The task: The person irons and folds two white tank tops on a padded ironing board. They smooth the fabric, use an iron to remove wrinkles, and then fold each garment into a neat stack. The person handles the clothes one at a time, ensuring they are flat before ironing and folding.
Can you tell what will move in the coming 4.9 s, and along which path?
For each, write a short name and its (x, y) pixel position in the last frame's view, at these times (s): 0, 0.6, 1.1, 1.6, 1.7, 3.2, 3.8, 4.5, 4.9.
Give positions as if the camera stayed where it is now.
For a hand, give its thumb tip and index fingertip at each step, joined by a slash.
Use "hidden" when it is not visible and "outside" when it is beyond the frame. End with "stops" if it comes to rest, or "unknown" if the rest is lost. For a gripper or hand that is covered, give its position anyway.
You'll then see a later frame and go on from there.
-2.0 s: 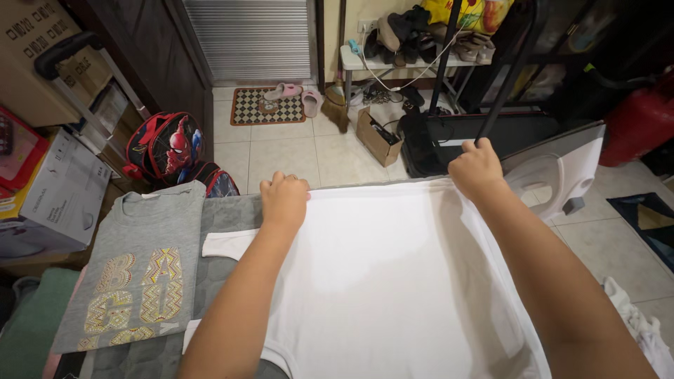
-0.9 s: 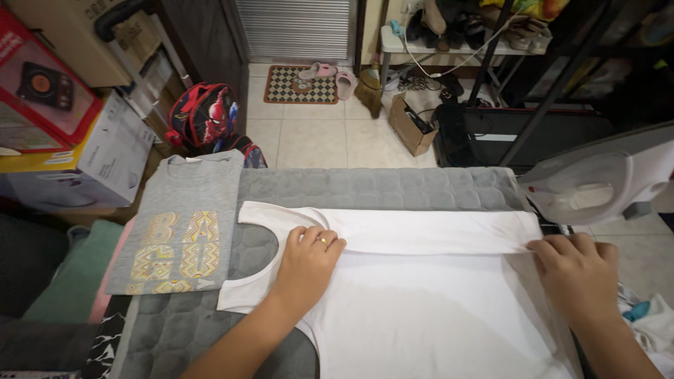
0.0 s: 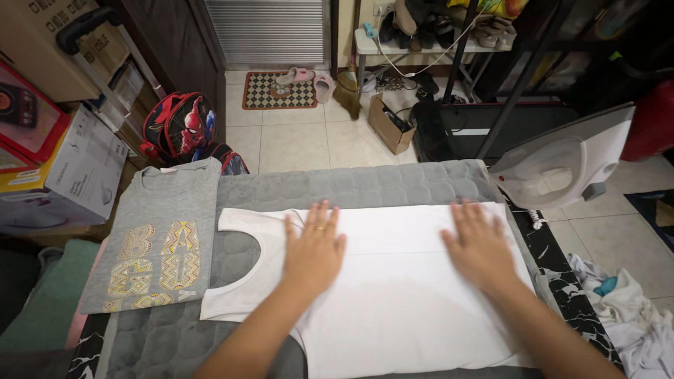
white tank top: (384, 282) (383, 287) (373, 260) (367, 258) (371, 257) (318, 257) (304, 255) (333, 204) (330, 254)
left hand: (344, 236)/(336, 205) outside/(314, 369) (313, 277)/(312, 264) (325, 273)/(323, 251) (342, 274)/(341, 247) (308, 241)/(316, 225) (237, 252)/(219, 215) (254, 159)/(340, 155) (297, 242)/(304, 231)
right hand: (442, 231)/(456, 201) outside/(541, 355) (520, 257)/(522, 245) (477, 250)/(484, 226) (441, 255)/(449, 229) (351, 239)/(341, 211) (365, 242)/(368, 217) (362, 279)/(325, 242) (344, 340)/(326, 322)

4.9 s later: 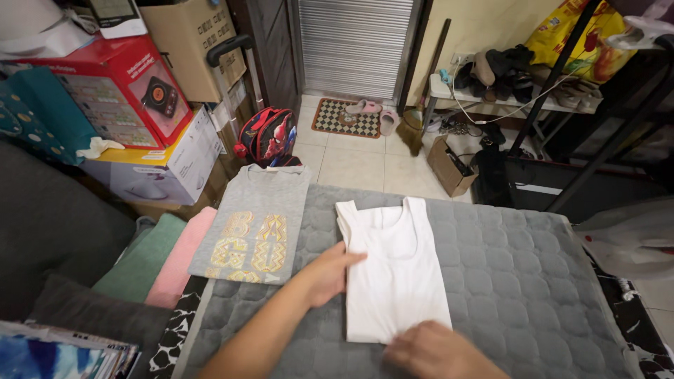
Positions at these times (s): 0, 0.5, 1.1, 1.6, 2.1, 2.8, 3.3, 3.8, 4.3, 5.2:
white tank top: (395, 272) (388, 271) (340, 235) (278, 216) (285, 227) (282, 216) (287, 239) (281, 224) (273, 228) (267, 215)
left hand: (363, 254)/(367, 247) (357, 315)/(357, 270) (267, 241)/(279, 196) (223, 243)/(240, 216) (226, 264)/(221, 237) (325, 343)/(307, 287) (328, 343)/(303, 279) (333, 344)/(311, 290) (328, 340)/(298, 275) (348, 354)/(338, 289)
right hand: (402, 358)/(387, 335) (422, 294)/(419, 272) (385, 234)/(373, 195) (298, 242)/(300, 210) (306, 265)/(307, 228) (242, 290)/(227, 263) (249, 197)/(251, 173) (289, 302)/(262, 274) (312, 173)/(310, 163) (567, 235)/(580, 231)

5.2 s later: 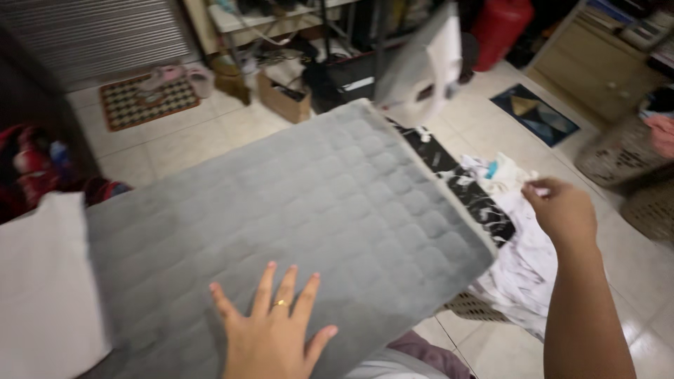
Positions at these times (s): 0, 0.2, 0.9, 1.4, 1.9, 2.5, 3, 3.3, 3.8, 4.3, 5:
white tank top: (521, 253) (521, 253) outside (443, 242) (410, 258) (421, 232) (418, 227) (411, 231) (401, 218) (419, 209) (416, 151)
left hand: (330, 328)/(314, 267) (342, 329)/(331, 270) (567, 358)/(552, 278) (434, 284)/(437, 269) (412, 345)/(403, 321) (438, 183)/(433, 166) (377, 164)/(377, 147) (396, 194)/(391, 168) (367, 141)/(407, 151) (388, 159)/(434, 163) (227, 112)/(250, 112)
right hand: (523, 192)/(534, 187) (529, 249)/(550, 241) outside (481, 122)/(465, 87) unknown

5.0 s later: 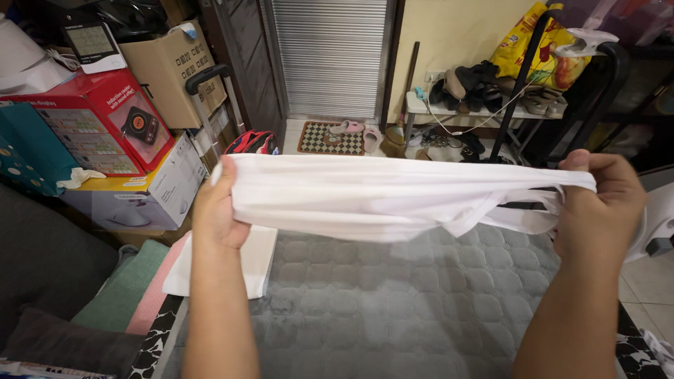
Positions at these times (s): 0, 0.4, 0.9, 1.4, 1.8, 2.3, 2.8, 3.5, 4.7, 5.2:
white tank top: (395, 196) (368, 288) (433, 239) (476, 230) (419, 223) (404, 241) (370, 228) (407, 248) (389, 256) (412, 239)
left hand: (225, 159)/(248, 158) (355, 230)/(361, 220) (426, 318)/(382, 296) (334, 199)/(336, 200) (279, 183)/(270, 171) (345, 230)/(335, 230) (302, 171)/(304, 168) (192, 195)/(179, 135) (313, 185)/(315, 182) (256, 181)/(250, 171)
right hand: (572, 160)/(569, 170) (433, 263)/(423, 212) (560, 174)/(519, 187) (660, 187)/(630, 176) (542, 177)/(539, 165) (495, 197)/(509, 156) (413, 260)/(425, 242) (586, 179)/(594, 156) (509, 185)/(514, 162) (604, 197)/(605, 183)

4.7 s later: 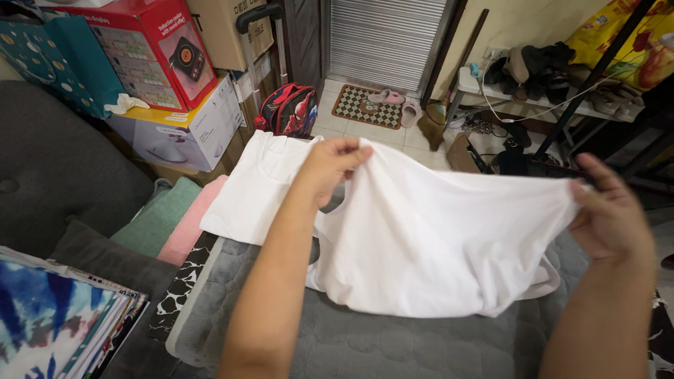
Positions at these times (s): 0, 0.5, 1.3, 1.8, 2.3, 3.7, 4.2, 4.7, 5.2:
white tank top: (432, 237) (477, 226) (472, 287) (445, 275) (437, 269) (435, 255) (448, 282) (430, 287) (443, 289)
left hand: (369, 151)/(370, 148) (333, 132)/(326, 121) (393, 181)/(388, 169) (381, 195)/(378, 186) (320, 249)/(304, 241) (311, 326)/(301, 300) (271, 292)/(271, 267) outside/(343, 366) (352, 371)/(352, 360)
right hand: (580, 186)/(593, 163) outside (608, 225)/(620, 214) (539, 217)/(545, 199) (432, 219)/(434, 199) (382, 359)/(358, 307) outside/(412, 338) outside outside

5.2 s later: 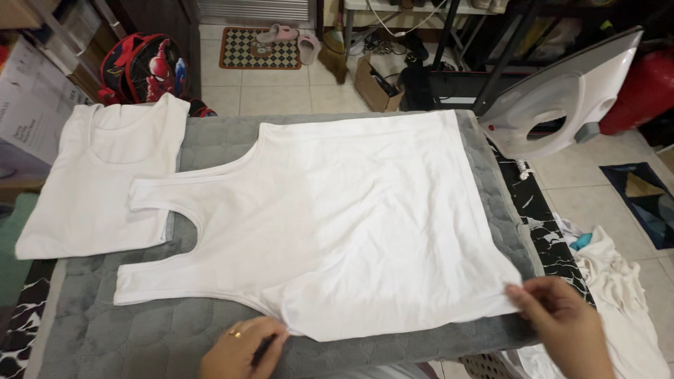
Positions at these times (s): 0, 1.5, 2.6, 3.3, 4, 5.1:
white tank top: (348, 226) (357, 213) (353, 222) (350, 233) (338, 241) (359, 245)
left hand: (280, 337)/(277, 328) (266, 122)/(268, 125) (274, 288)/(258, 285) (290, 346)/(283, 324) (269, 361)/(261, 345) (280, 363)/(274, 340)
right hand: (515, 294)/(518, 293) (466, 103)/(473, 111) (484, 233)/(502, 206) (508, 303)/(523, 285) (510, 308)/(526, 310) (526, 298)/(536, 280)

